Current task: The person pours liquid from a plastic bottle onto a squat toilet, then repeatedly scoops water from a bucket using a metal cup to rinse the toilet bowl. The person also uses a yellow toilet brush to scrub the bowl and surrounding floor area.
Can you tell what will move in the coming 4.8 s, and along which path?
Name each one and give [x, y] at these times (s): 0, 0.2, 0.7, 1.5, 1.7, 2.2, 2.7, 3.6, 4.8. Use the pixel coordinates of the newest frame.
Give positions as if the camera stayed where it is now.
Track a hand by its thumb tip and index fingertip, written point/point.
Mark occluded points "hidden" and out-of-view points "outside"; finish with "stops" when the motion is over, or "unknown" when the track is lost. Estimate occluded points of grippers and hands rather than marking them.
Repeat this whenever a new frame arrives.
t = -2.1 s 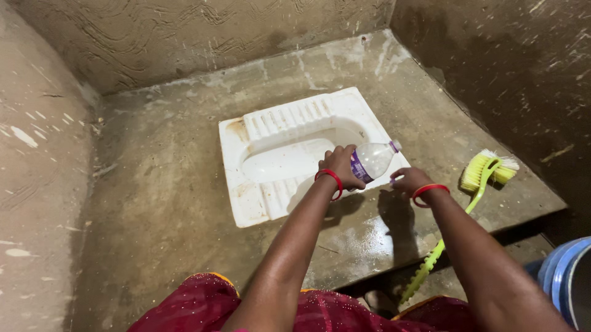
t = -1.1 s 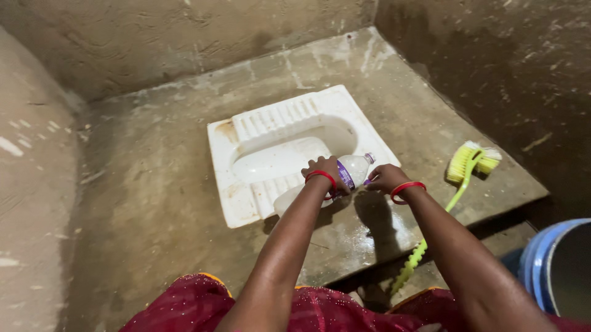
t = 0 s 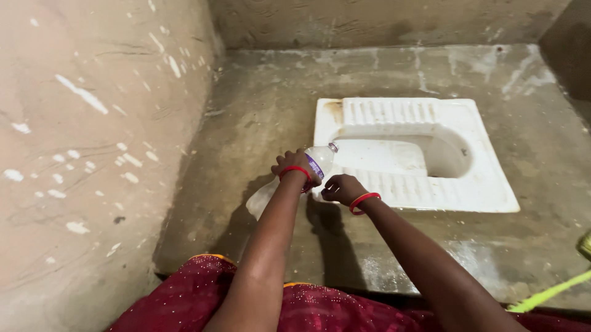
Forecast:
clear plastic bottle with purple label: [290, 181] [279, 184] [259, 188] [254, 199] [253, 198] [273, 187] stops
purple bottle cap: [325, 192] [310, 192] [305, 195] [297, 200] stops
left hand: [317, 186]/[301, 152] [310, 186]/[288, 156] [290, 191]/[268, 161] [285, 191]/[266, 165] [288, 194]/[267, 164] [303, 182]/[280, 152] [344, 152]/[337, 144] [418, 146]/[412, 142] [547, 160]/[542, 149]
right hand: [324, 197]/[329, 187] [310, 195]/[313, 188] [290, 198]/[294, 191] [303, 200]/[306, 187] [309, 198]/[308, 187] [320, 182]/[327, 171] [356, 155]/[359, 146] [424, 145]/[426, 133] [554, 162]/[556, 146]

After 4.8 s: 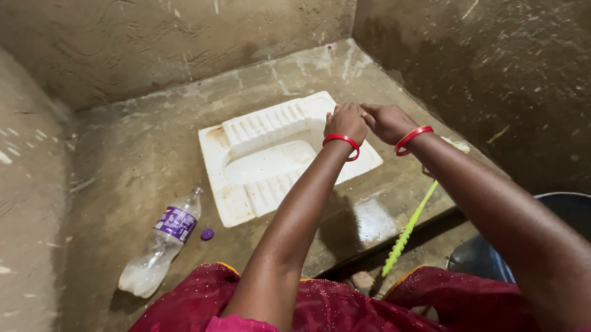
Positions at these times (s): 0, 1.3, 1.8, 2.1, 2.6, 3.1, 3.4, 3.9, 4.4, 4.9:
rectangular translucent scoop cup: hidden outside outside outside outside outside outside outside [580, 280] [576, 268]
left hand: [360, 115]/[356, 108] [472, 144]/[469, 130] [509, 154]/[504, 139] [526, 172]/[521, 152] [558, 189]/[557, 180] [567, 241]/[556, 229] [565, 279]/[564, 252] [566, 268]/[563, 255] [539, 237]/[537, 229] [540, 229]/[541, 223]
right hand: [363, 116]/[361, 103] [478, 137]/[475, 121] [513, 153]/[512, 135] [530, 165]/[529, 147] [567, 193]/[566, 174] [572, 236]/[567, 225] [572, 251]/[564, 231] [576, 250]/[567, 228] [578, 247]/[579, 210] [582, 265]/[569, 220]

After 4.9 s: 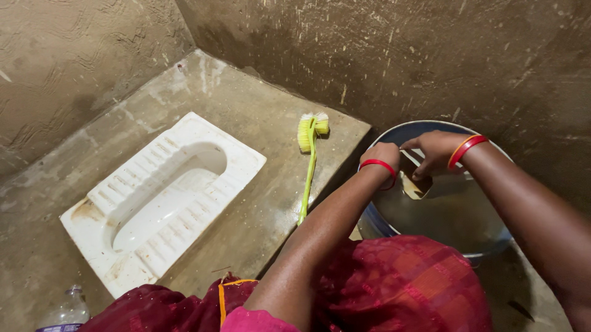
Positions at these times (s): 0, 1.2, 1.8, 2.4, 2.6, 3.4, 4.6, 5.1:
rectangular translucent scoop cup: [423, 181] [412, 174] [416, 170] [419, 146] [415, 131] [339, 102] [244, 105] [241, 104]
left hand: [390, 163]/[391, 157] [395, 188]/[393, 186] [403, 184]/[400, 173] [404, 155]/[404, 146] [397, 141]/[402, 131] [327, 104]/[330, 97] [246, 115]/[236, 107] [244, 112]/[238, 108]
right hand: [419, 179]/[401, 148] [412, 177]/[418, 167] [422, 162]/[425, 154] [434, 130]/[432, 128] [434, 118]/[431, 117] [359, 75]/[358, 80] [258, 88]/[255, 85] [242, 147]/[252, 111]

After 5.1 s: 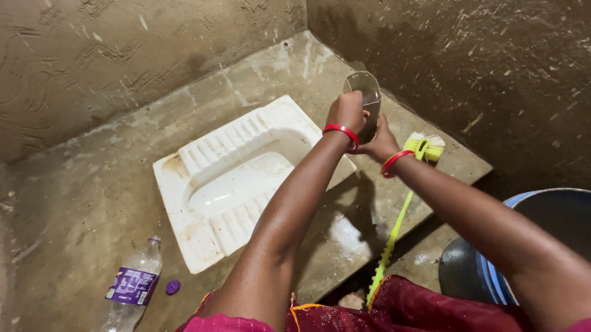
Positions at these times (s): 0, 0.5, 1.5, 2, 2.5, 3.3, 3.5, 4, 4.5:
rectangular translucent scoop cup: [366, 103] [380, 96] [398, 86] [394, 108] [375, 74] [358, 99] [363, 108] [361, 104] [361, 22]
left hand: [363, 111]/[358, 106] [381, 107]/[379, 103] [385, 145]/[390, 121] [387, 157]/[387, 135] [367, 154]/[367, 130] [358, 148]/[353, 114] [361, 151]/[358, 120] [365, 162]/[364, 138] [342, 141]/[337, 121]
right hand: [349, 148]/[369, 112] [373, 112]/[389, 109] [387, 96]/[402, 96] [386, 118]/[398, 120] [369, 83]/[383, 83] [354, 110]/[363, 107] [360, 118]/[367, 117] [357, 111]/[371, 110] [357, 25]/[378, 21]

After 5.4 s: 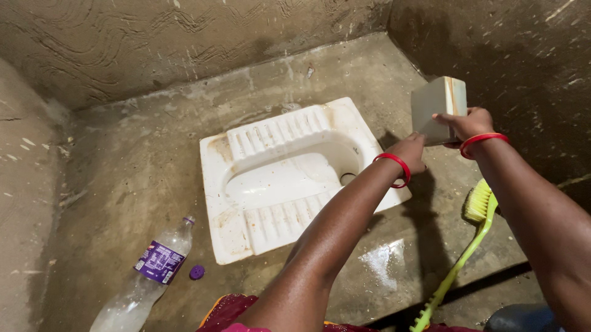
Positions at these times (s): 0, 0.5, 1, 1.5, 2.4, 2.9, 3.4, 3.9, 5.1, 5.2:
rectangular translucent scoop cup: [438, 111] [446, 104] [411, 13] [439, 92] [376, 1] [387, 32] [418, 72] [418, 87] outside outside
left hand: [421, 166]/[423, 134] [411, 163]/[409, 133] [384, 153]/[382, 131] [391, 152]/[388, 132] [371, 151]/[369, 138] [369, 149]/[369, 135] [372, 150]/[372, 134] [400, 150]/[389, 117] [576, 283]/[580, 234] [583, 303]/[586, 257]
right hand: [436, 117]/[448, 117] [439, 110]/[461, 106] [409, 6]/[430, 0] [444, 97]/[460, 94] [370, 1]/outside [393, 44]/[419, 14] [424, 82]/[452, 53] [427, 101]/[455, 65] outside outside

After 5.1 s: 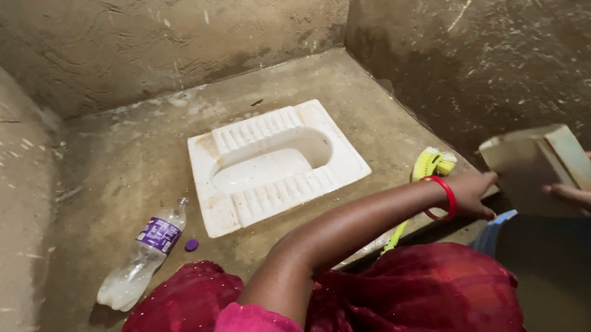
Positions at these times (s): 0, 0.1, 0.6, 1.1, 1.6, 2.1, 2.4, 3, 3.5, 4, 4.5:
rectangular translucent scoop cup: [537, 172] [549, 190] [559, 242] [561, 275] [533, 269] [527, 270] [522, 269] [562, 262] [562, 191] [440, 128] [339, 79]
left hand: [494, 218]/[494, 182] [501, 234]/[502, 202] [509, 264]/[513, 228] [505, 270]/[524, 241] [501, 272]/[525, 247] [493, 264]/[510, 256] [492, 261]/[516, 250] [533, 239]/[551, 238] [524, 172]/[543, 166] [400, 133]/[430, 85] [310, 99]/[295, 37]
right hand: [532, 186]/[542, 167] [543, 204]/[554, 186] [572, 254]/outside [572, 290]/outside [542, 291]/[563, 267] [525, 294]/[550, 261] [523, 297]/[557, 277] [560, 289]/[580, 267] [554, 224]/[574, 193] [447, 151]/[458, 113] [347, 100]/[354, 67]

